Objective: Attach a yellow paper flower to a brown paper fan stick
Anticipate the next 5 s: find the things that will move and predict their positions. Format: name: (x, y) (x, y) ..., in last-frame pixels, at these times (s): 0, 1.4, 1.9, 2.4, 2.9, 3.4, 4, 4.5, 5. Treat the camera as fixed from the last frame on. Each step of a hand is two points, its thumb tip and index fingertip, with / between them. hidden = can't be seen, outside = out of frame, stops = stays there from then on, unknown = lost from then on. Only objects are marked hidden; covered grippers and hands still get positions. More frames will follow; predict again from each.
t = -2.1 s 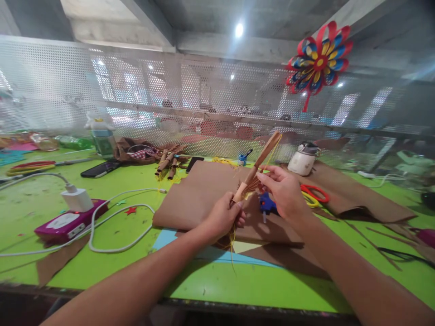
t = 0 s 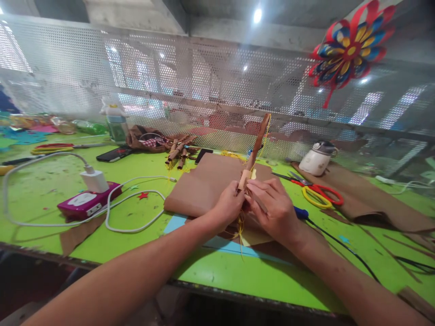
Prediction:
brown paper fan stick with yellow flower: (247, 169) (248, 170) (248, 169) (247, 161) (245, 157) (248, 160) (247, 163) (241, 156) (237, 155)
left hand: (249, 191)/(248, 192) (247, 194)/(248, 192) (247, 194)/(248, 193) (247, 181)/(249, 185) (250, 179)/(255, 182) (253, 183)/(255, 184) (253, 183)/(253, 185) (250, 173)/(251, 176) (245, 171)/(247, 175)
right hand: (251, 200)/(245, 186) (247, 202)/(244, 187) (247, 203)/(245, 187) (276, 181)/(273, 175) (260, 184)/(254, 196) (245, 195)/(242, 205) (245, 194)/(242, 205) (249, 202)/(239, 182) (242, 198)/(232, 210)

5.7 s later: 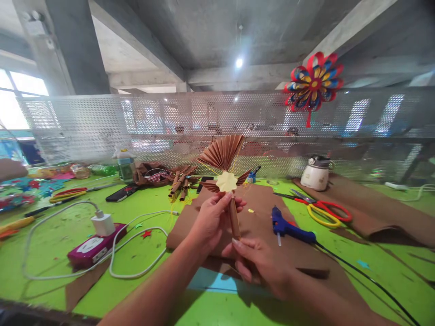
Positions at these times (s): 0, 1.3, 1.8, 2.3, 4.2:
brown paper fan stick with yellow flower: (226, 179) (237, 183) (237, 184) (244, 183) (185, 172)
left hand: (233, 195)/(235, 196) (241, 200)/(242, 199) (241, 200)/(242, 201) (252, 215)/(253, 217) (183, 177)/(180, 174)
right hand: (234, 240)/(224, 257) (234, 234)/(237, 248) (235, 234)/(237, 247) (241, 226)/(241, 233) (240, 263)/(240, 270)

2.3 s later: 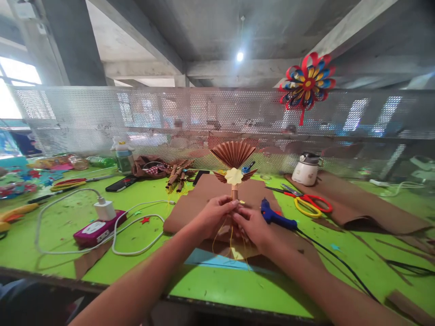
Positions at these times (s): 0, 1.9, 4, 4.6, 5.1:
brown paper fan stick with yellow flower: (234, 176) (182, 166) stops
left hand: (240, 204)/(241, 206) (180, 171)/(177, 168) (242, 205)/(247, 201) (222, 209)/(219, 202) (219, 200)/(217, 190)
right hand: (230, 214)/(231, 220) (227, 245)/(227, 251) (251, 202)/(250, 208) (263, 191)/(261, 197) (262, 235)/(257, 235)

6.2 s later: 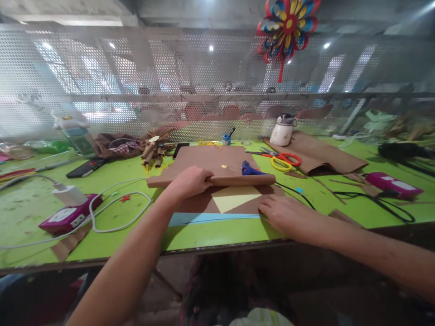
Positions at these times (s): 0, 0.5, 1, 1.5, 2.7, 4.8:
long brown paper strip: (219, 208) (226, 205) (226, 205) (232, 214) (232, 218) (217, 184)
large folded brown paper sheet: (213, 168) (214, 169) (211, 172) (211, 173) (209, 168) (198, 173)
left hand: (212, 182)/(209, 183) (217, 190)/(218, 186) (224, 196)/(225, 187) (229, 206)/(230, 196) (228, 186)/(224, 187) (194, 156)/(199, 156)
right hand: (269, 218)/(265, 217) (261, 198)/(263, 203) (259, 204)/(264, 207) (264, 211)/(258, 215) (230, 210)/(230, 200) (229, 185)/(230, 190)

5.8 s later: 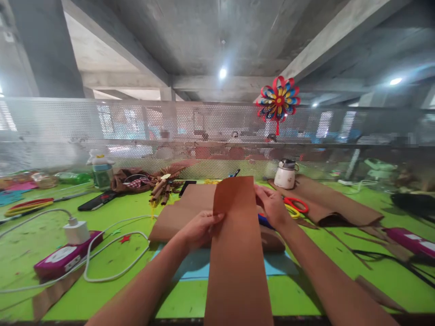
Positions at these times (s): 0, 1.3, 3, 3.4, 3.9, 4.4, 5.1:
long brown paper strip: (238, 258) (239, 288) (236, 261) (239, 255) (253, 232) (240, 267) (232, 280)
left hand: (226, 216)/(231, 219) (226, 214)/(229, 206) (234, 244)/(234, 248) (227, 221)/(231, 224) (208, 196)/(214, 198) (220, 214)/(223, 206) (224, 216)/(226, 217)
right hand: (255, 188)/(249, 192) (239, 211)/(239, 208) (252, 205)/(247, 197) (244, 232)/(242, 237) (249, 211)/(252, 211) unknown

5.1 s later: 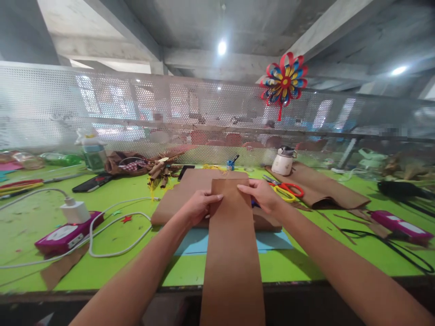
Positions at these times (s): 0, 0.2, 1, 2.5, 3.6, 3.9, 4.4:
long brown paper strip: (232, 254) (239, 255) (236, 260) (240, 264) (241, 264) (241, 260) (239, 260)
left hand: (225, 197)/(227, 198) (225, 196)/(227, 195) (229, 199)/(233, 193) (227, 192)/(233, 199) (233, 202)/(228, 211) stops
right hand: (239, 186)/(236, 186) (234, 194)/(230, 191) (240, 199)/(237, 192) (240, 203)/(239, 201) (241, 202)/(237, 199) stops

